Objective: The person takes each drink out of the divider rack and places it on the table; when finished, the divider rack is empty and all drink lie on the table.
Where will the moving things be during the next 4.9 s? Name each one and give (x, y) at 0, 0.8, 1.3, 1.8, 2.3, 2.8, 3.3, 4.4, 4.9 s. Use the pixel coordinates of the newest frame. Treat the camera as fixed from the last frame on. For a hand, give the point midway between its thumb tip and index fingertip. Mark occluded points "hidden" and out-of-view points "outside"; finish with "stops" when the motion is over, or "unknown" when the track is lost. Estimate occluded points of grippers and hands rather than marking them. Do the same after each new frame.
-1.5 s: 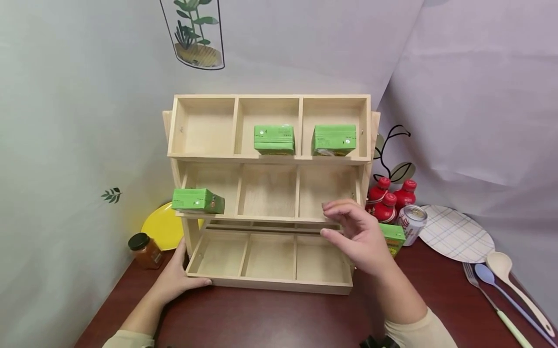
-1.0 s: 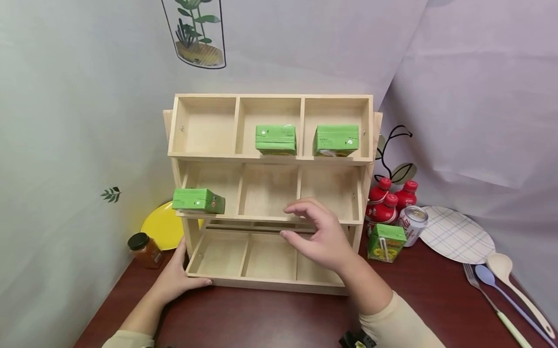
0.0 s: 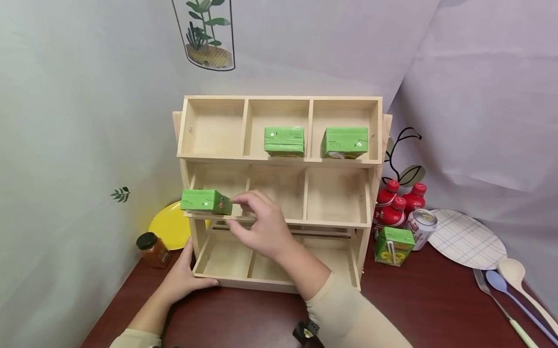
green drink carton: (206, 202) (204, 202) (207, 205) (215, 210) (224, 212) (235, 236) (255, 261) (339, 244) (414, 213)
right hand: (225, 213) (206, 203) (214, 205) (226, 213) (237, 217) (248, 238) (268, 257) (356, 241) (437, 214)

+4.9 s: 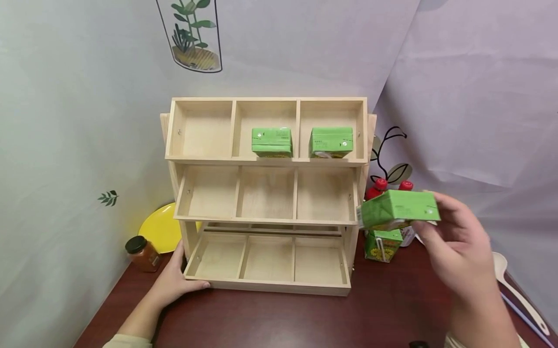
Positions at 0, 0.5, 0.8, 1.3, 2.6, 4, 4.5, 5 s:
green drink carton: (399, 210) (433, 205) (429, 209) (432, 222) (416, 247) (408, 249) stops
right hand: (419, 210) (456, 203) (454, 206) (453, 220) (430, 248) (452, 207) (411, 187) (371, 154)

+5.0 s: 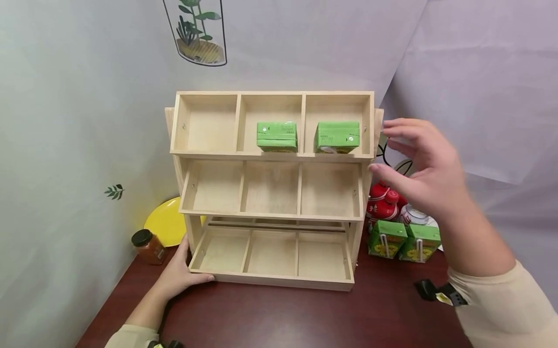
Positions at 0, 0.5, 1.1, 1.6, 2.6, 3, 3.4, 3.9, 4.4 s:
green drink carton: (337, 137) (338, 137) (340, 144) (345, 147) (361, 176) (367, 196) (370, 211) (380, 223) (395, 231)
right hand: (378, 150) (345, 133) (352, 142) (358, 144) (380, 176) (388, 199) (389, 217) (398, 229) (414, 237)

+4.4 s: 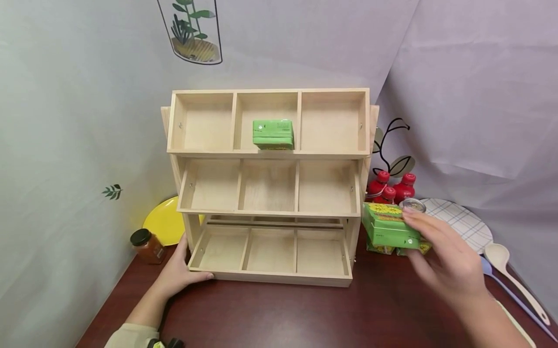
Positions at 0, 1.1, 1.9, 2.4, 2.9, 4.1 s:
green drink carton: (391, 226) (392, 238) (391, 253) (389, 255) (388, 256) (379, 253)
right hand: (409, 232) (410, 239) (400, 252) (397, 254) (397, 253) (392, 223)

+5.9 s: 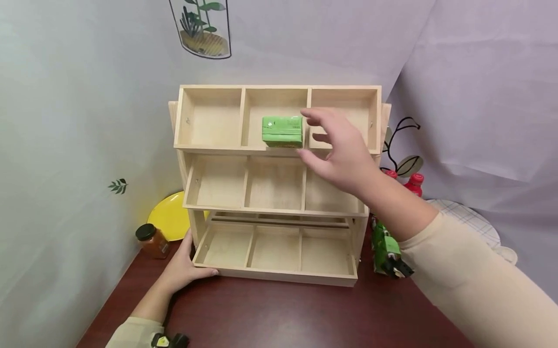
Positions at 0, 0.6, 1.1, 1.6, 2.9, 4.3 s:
green drink carton: (282, 130) (282, 138) (283, 140) (288, 143) (327, 193) (412, 221)
right hand: (297, 130) (293, 134) (293, 138) (298, 145) (343, 201) (436, 229)

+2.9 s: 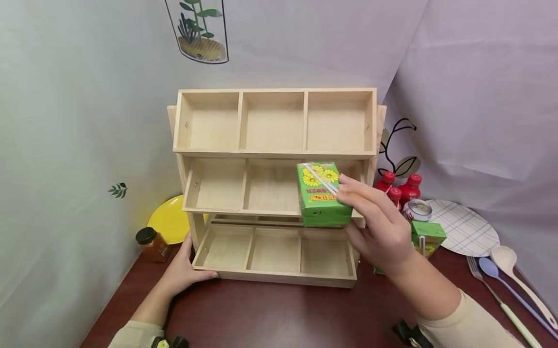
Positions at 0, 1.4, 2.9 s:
green drink carton: (323, 194) (408, 222) (456, 245)
right hand: (338, 201) (431, 228) (475, 243)

